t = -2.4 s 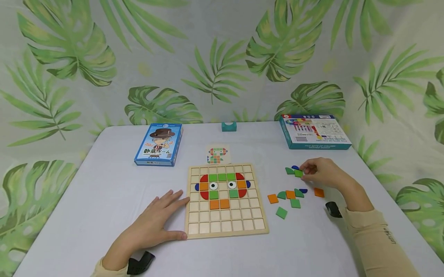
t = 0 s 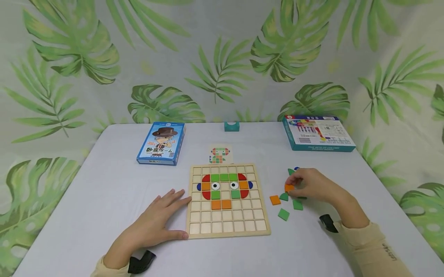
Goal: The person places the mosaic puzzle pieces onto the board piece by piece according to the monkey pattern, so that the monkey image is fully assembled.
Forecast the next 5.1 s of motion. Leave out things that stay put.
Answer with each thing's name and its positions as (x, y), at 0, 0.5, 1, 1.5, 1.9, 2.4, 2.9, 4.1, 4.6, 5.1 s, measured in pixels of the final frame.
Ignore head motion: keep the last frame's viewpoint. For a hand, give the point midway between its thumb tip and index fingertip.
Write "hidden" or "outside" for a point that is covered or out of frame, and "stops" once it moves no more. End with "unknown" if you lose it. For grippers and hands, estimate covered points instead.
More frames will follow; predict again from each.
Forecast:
orange square tile: (289, 188) (257, 196) (233, 211) (228, 214) stops
mint green square tile: (284, 215) (284, 215) (284, 215) (284, 215) (284, 215) (284, 215) (284, 215) (283, 213) (267, 210) (234, 214)
right hand: (288, 190) (257, 198) (234, 212) (229, 214) (228, 216) (235, 211) (275, 193) (286, 216) (270, 211) (237, 214)

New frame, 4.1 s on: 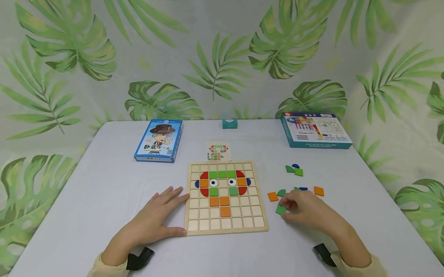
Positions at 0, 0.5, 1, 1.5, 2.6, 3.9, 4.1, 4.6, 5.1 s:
mint green square tile: (281, 209) (265, 207) (232, 211) (218, 214) stops
orange square tile: (319, 191) (319, 191) (319, 191) (319, 191) (319, 191) (319, 191) (319, 191) (320, 191) (311, 186)
right hand: (283, 213) (268, 207) (236, 211) (222, 213) (218, 213) (301, 179) (309, 184) (320, 191) (308, 189)

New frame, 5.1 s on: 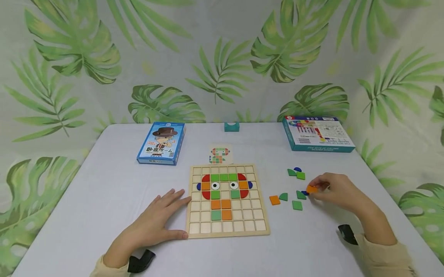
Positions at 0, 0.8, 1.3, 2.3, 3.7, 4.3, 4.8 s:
orange square tile: (312, 189) (249, 207) (231, 221) (227, 226) stops
right hand: (310, 192) (251, 208) (233, 221) (230, 229) (285, 173) (300, 177) (299, 184)

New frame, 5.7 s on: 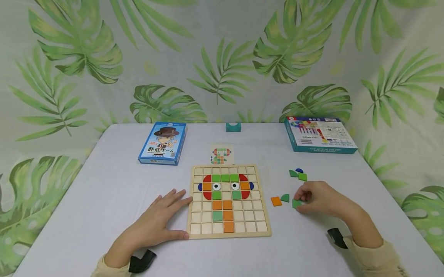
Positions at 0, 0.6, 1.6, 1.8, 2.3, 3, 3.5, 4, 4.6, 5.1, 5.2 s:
mint green square tile: (297, 204) (273, 202) (221, 225) stops
right hand: (298, 205) (275, 203) (223, 227) (221, 228) (219, 228) (220, 231) (237, 207) (292, 172) (294, 175) (287, 174) (285, 174)

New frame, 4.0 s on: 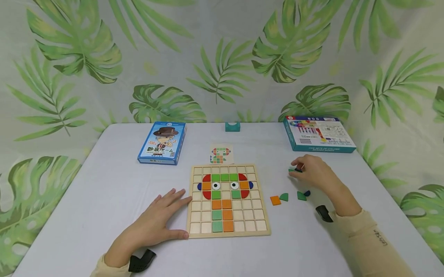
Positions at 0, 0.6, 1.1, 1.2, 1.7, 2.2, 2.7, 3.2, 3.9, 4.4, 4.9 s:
green quarter-circle tile: (292, 172) (293, 172) (287, 171) (284, 170) (262, 172) (231, 185) (215, 198) (207, 205) stops
right hand: (291, 171) (293, 174) (286, 173) (285, 173) (264, 173) (234, 187) (218, 199) (210, 205) (211, 205) (249, 185) (294, 173)

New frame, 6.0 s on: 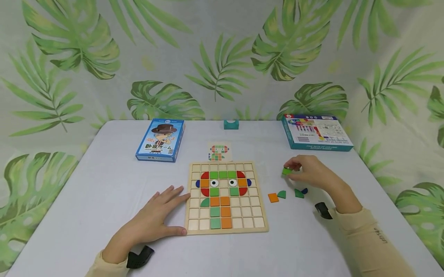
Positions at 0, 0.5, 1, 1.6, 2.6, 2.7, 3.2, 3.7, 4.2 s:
lime green square tile: (287, 172) (252, 182) (223, 198) (207, 211) stops
right hand: (288, 173) (254, 183) (225, 199) (209, 213) (207, 216) (208, 216) (251, 195) (272, 198) (273, 197)

